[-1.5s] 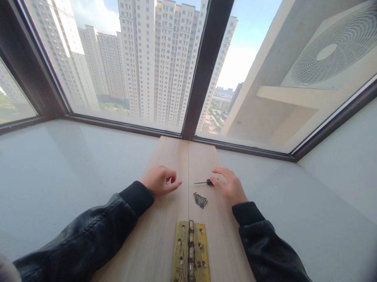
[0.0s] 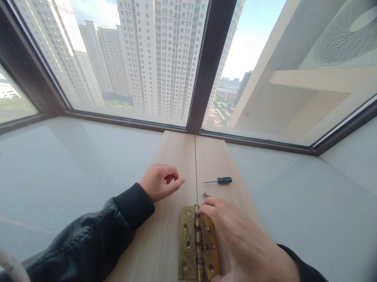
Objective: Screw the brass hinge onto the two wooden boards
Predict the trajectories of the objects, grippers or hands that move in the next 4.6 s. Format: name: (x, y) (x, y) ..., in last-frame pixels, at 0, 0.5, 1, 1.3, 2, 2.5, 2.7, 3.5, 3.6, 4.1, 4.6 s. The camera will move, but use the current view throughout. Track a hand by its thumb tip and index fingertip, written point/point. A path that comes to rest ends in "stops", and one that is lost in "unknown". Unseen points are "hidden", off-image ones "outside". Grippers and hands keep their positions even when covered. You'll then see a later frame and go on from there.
brass hinge: (199, 244) (202, 210) (201, 209) (202, 209) (202, 211) (203, 200) (204, 199) (199, 226) (199, 228) (198, 235) (198, 225)
left hand: (183, 180)/(175, 185) (186, 182)/(183, 189) (188, 184)/(183, 190) (187, 186)/(183, 192) (191, 186)/(186, 193) (188, 188)/(185, 197) (189, 195)/(184, 205) (178, 237)/(162, 250) (176, 237)/(161, 250) (170, 232)/(160, 239) (176, 218)/(176, 219)
right hand: (214, 266)/(200, 217) (220, 230)/(210, 201) (213, 226)/(206, 192) (222, 200)/(220, 181) (222, 189)/(222, 191) (226, 196)/(226, 202) (224, 204)/(225, 208) (225, 247)/(224, 261) (225, 250)/(225, 266) (223, 253)/(226, 265) (227, 232)/(224, 236)

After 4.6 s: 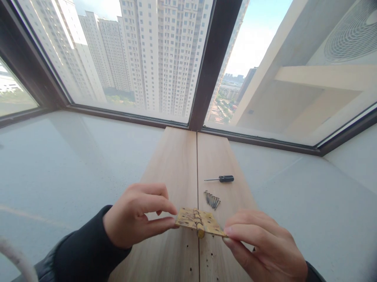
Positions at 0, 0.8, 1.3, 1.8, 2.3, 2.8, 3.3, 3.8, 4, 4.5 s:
brass hinge: (199, 222) (204, 215) (211, 239) (214, 234) (207, 205) (207, 218) (208, 220) (211, 221) (209, 223) (204, 226)
left hand: (176, 216)/(177, 217) (193, 195)/(194, 197) (206, 219)/(205, 219) (205, 216)/(204, 217) (193, 186)/(188, 194) (181, 210)/(182, 226) (184, 223)/(178, 255) (199, 241)/(192, 274) (195, 246)/(183, 278) (194, 249)/outside
right hand: (229, 232)/(226, 237) (230, 218)/(230, 222) (231, 222)/(227, 225) (232, 215)/(230, 219) (235, 205)/(234, 212) (233, 226)/(234, 241) (232, 231)/(232, 244) (232, 231)/(235, 246) (233, 230)/(236, 243) (230, 226)/(230, 239)

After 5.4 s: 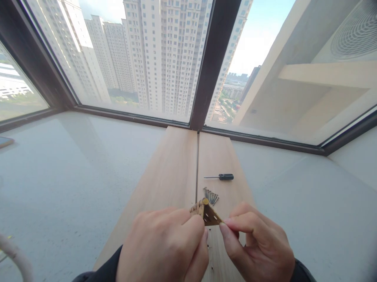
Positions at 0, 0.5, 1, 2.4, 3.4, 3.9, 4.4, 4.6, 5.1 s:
brass hinge: (205, 212) (202, 219) (204, 218) (193, 271) (198, 257) stops
narrower light wooden board: (225, 199) (225, 199) (225, 199) (225, 199) (225, 199) (224, 206) (222, 214) stops
left hand: (194, 227)/(187, 252) (193, 235)/(189, 263) (194, 232)/(188, 260) (187, 223)/(170, 225) unknown
right hand: (225, 220)/(225, 232) (218, 237)/(219, 247) (222, 231)/(221, 239) (212, 225)/(218, 237) unknown

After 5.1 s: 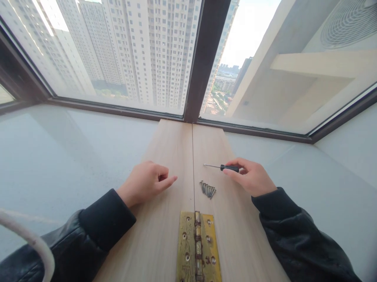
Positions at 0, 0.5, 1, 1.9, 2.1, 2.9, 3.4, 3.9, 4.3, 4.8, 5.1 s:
small black-handled screwdriver: (225, 168) (218, 174) stops
metal screw: hidden hidden hidden (225, 196) (210, 218) (210, 221) (210, 220) (210, 221) (211, 222) (212, 221) (215, 260)
right hand: (225, 169)/(226, 168) (218, 184)/(218, 178) (213, 196)/(214, 191) (217, 201)/(217, 203) (218, 213)/(216, 221) (214, 216)/(214, 225) (214, 215)/(214, 224) (213, 216)/(214, 225) (215, 217)/(216, 227) (216, 214)/(218, 224) (224, 249)/(222, 264)

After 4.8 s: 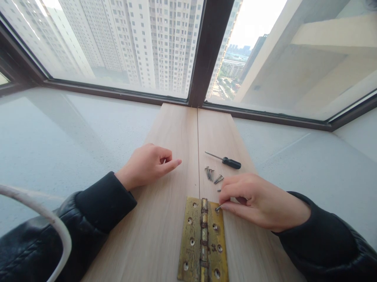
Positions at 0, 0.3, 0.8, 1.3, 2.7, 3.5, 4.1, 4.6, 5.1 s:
metal screw: (219, 208) (222, 247) (219, 270) (217, 227) (195, 201) (190, 203) stops
right hand: (224, 201)/(225, 211) (232, 237)/(230, 252) (229, 265)/(225, 278) (227, 223)/(231, 237) (205, 195)/(192, 201) (195, 201)/(190, 204) (195, 206)/(185, 201) (196, 201)/(187, 202) (195, 206)/(188, 200)

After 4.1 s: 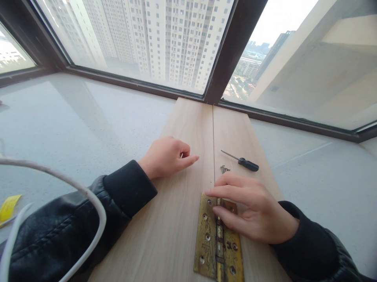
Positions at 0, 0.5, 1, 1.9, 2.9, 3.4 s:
small black-handled screwdriver: (242, 162) (242, 162) (242, 162) (242, 162) (250, 154) (232, 177)
right hand: (216, 204)/(205, 198) (217, 199)/(207, 198) (215, 204)/(208, 197) (212, 202)/(212, 204) (258, 155)/(261, 152) (239, 173)/(226, 163)

